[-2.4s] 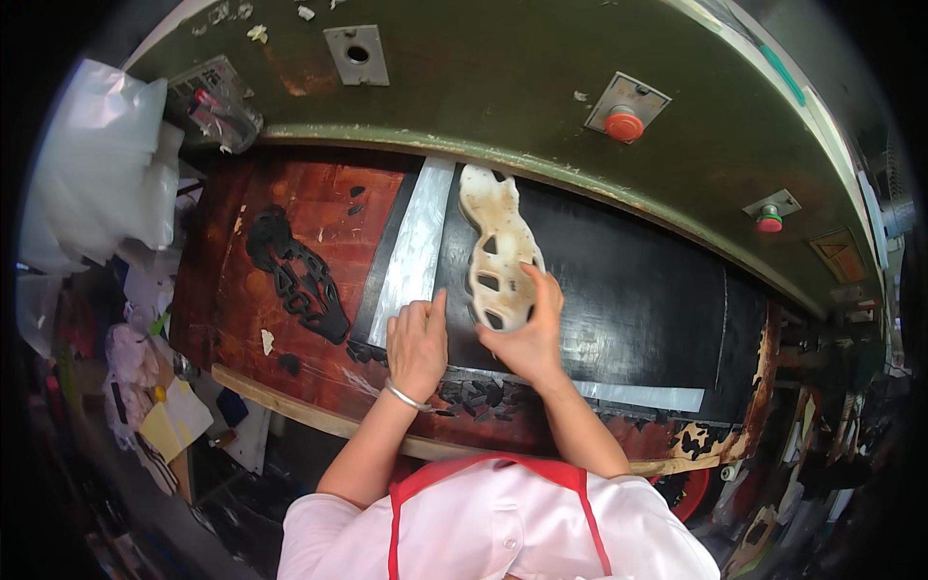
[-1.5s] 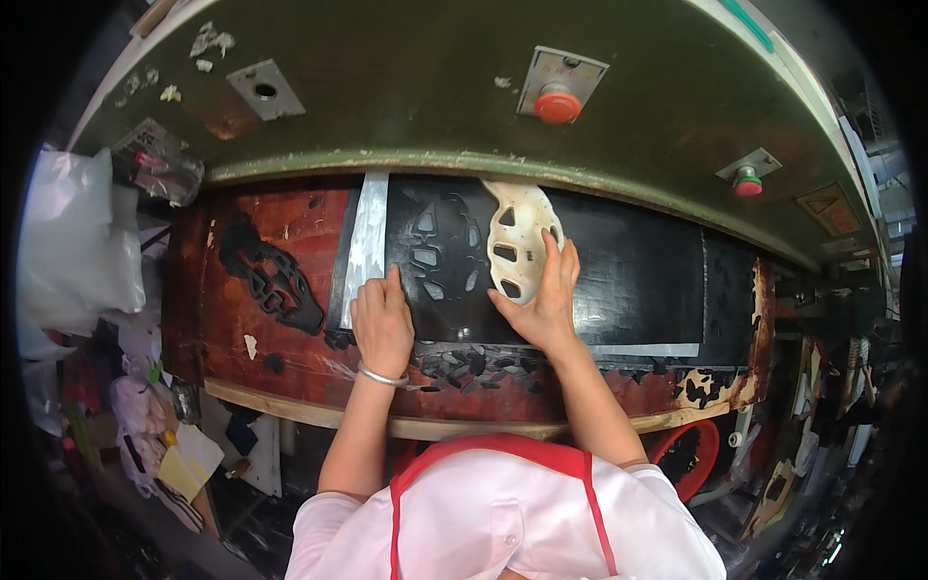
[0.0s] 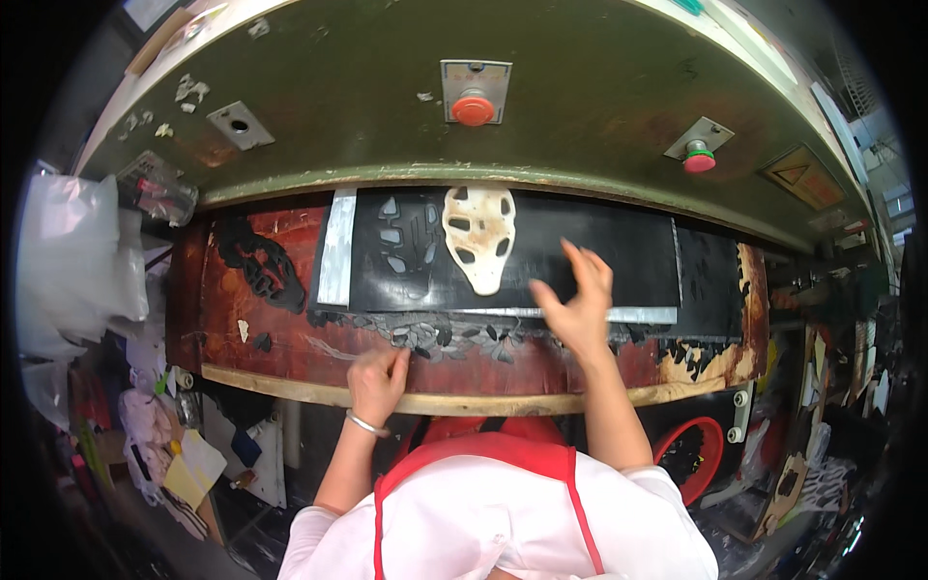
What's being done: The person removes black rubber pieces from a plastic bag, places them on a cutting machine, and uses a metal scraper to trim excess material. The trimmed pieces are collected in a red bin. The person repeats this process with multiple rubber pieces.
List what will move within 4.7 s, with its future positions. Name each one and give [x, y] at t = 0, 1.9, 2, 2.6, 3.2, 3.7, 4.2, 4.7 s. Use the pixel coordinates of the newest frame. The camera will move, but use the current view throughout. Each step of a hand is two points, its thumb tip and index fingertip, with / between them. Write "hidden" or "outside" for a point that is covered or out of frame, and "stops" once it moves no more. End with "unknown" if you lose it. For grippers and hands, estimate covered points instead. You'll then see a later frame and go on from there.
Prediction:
cream sole-shaped cutting die: [478, 225] [478, 225] [478, 225] [478, 225] [530, 263] [705, 374] [700, 402] [584, 281]
large black rubber sheet: [529, 254] [529, 254] [529, 254] [529, 254] [493, 288] [502, 302] [512, 306] [499, 300]
red-brown wooden sliding board: [471, 331] [495, 286] [495, 286] [491, 296] [480, 333] stops
left hand: [402, 349]/[398, 355] [421, 287]/[416, 266] [419, 284]/[415, 265] [444, 347]/[434, 333] [442, 350]/[444, 317] [421, 378]/[429, 347] [417, 368]/[425, 338] [425, 360]/[432, 328]
right hand: [532, 295]/[555, 256] [677, 150]/[737, 163] [674, 153]/[734, 164] [550, 345]/[554, 330] [510, 334]/[550, 277] [685, 426]/[707, 389] [694, 436]/[695, 406] [562, 348]/[602, 314]

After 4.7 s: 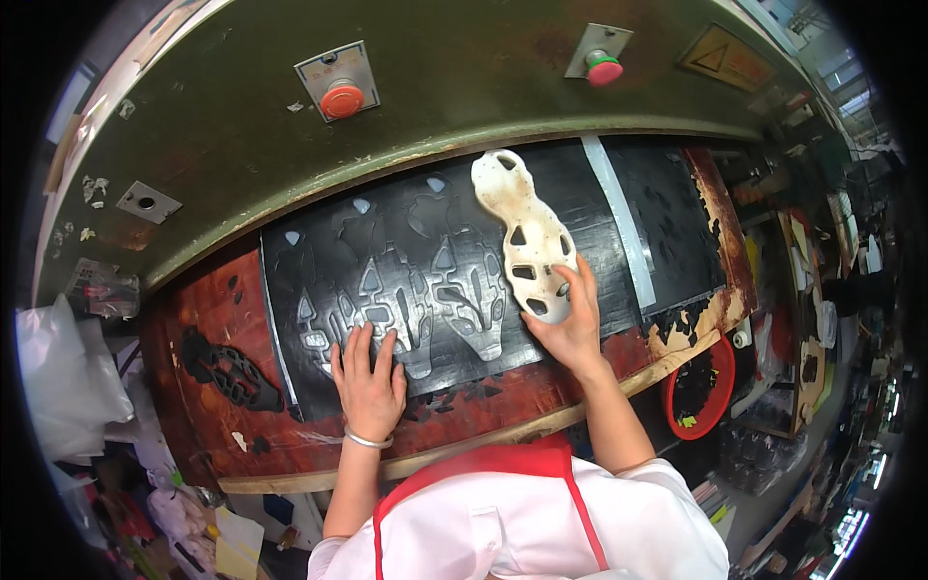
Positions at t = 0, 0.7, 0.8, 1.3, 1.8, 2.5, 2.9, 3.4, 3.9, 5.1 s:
cream sole-shaped cutting die: [528, 235] [504, 164] [504, 164] [504, 164] [504, 164] [533, 271] [640, 285] [566, 225] [547, 191] [525, 146]
large black rubber sheet: [447, 283] [455, 194] [455, 194] [455, 194] [455, 194] [450, 283] [440, 303] [434, 294] [430, 280] [441, 200]
red-brown wooden sliding board: [457, 319] [463, 302] [459, 303] [524, 243] [548, 242] [473, 320] [473, 320] [473, 320] [480, 311] [545, 219]
left hand: [396, 366]/[391, 332] [372, 315]/[371, 300] [387, 310]/[386, 297] [360, 286]/[358, 287] [381, 322]/[366, 329] [465, 418]/[471, 368] [450, 431]/[475, 397] [449, 424]/[475, 390] [434, 376]/[454, 323] [408, 295]/[401, 284]
right hand: [528, 310]/[558, 262] [582, 116]/[644, 93] [560, 93]/[633, 72] [515, 216]/[539, 196] [497, 258]/[508, 253] [522, 353]/[556, 279] [621, 359]/[659, 288] [565, 300]/[591, 236] [541, 235]/[586, 184] [471, 273]/[480, 267]

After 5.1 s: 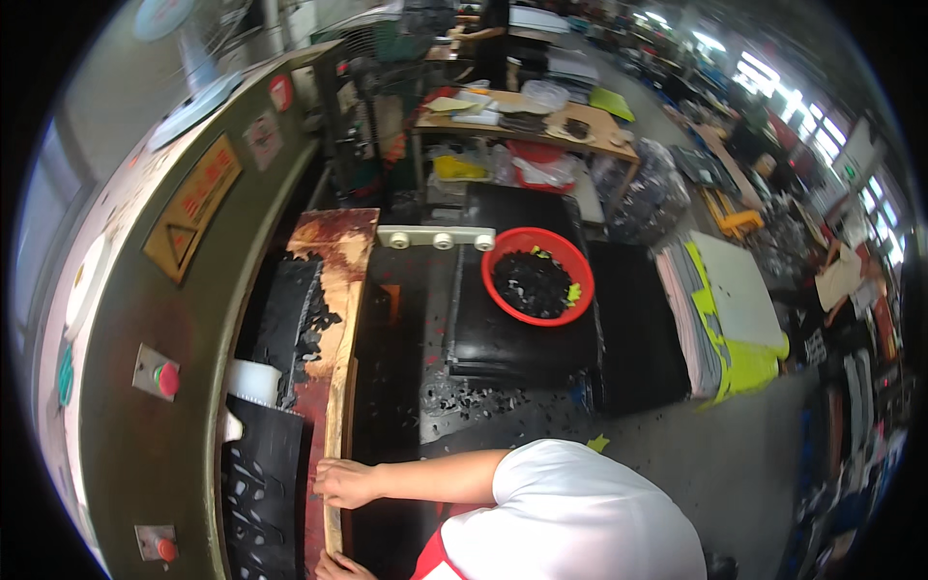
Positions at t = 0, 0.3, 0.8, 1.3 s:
cream sole-shaped cutting die: [232, 426] [232, 426] [296, 441] [394, 332]
large black rubber sheet: [265, 493] [265, 493] [338, 510] [360, 525]
red-brown wooden sliding board: [312, 420] [344, 418] [387, 404] [387, 404]
left hand: [334, 553]/[327, 552] [387, 560]/[375, 558] [366, 559]/[347, 556] [439, 539]/[407, 529]
right hand: [333, 503]/[331, 494] [353, 501]/[357, 489] [350, 478]/[305, 435] [427, 363]/[412, 317]

